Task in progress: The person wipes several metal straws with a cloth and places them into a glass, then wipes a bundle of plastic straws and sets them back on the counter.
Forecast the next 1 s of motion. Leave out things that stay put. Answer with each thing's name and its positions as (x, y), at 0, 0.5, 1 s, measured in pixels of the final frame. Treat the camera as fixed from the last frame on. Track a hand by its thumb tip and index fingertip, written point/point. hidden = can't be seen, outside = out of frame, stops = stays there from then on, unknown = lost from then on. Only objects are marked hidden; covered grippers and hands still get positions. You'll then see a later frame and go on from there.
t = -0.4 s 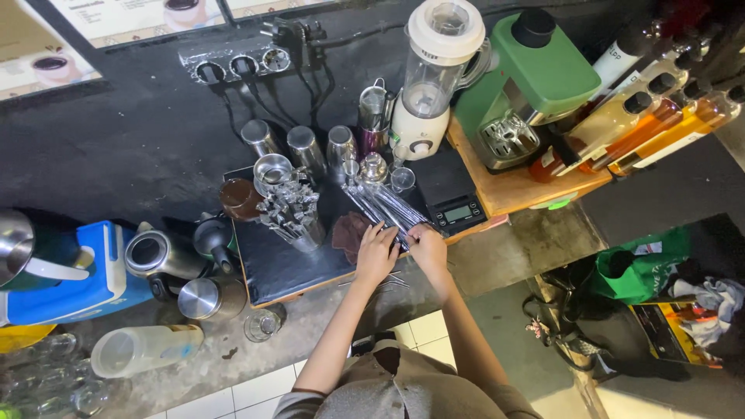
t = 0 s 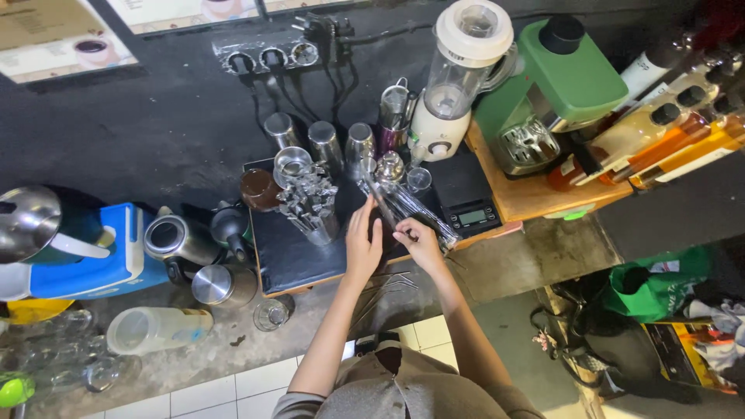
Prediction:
plastic-wrapped straw: (385, 211) (345, 228) (352, 209)
left hand: (377, 221)/(370, 196) (324, 228)/(314, 214) (311, 235)/(305, 225)
right hand: (394, 235)/(397, 230) (369, 245)/(370, 239) (384, 199)/(394, 186)

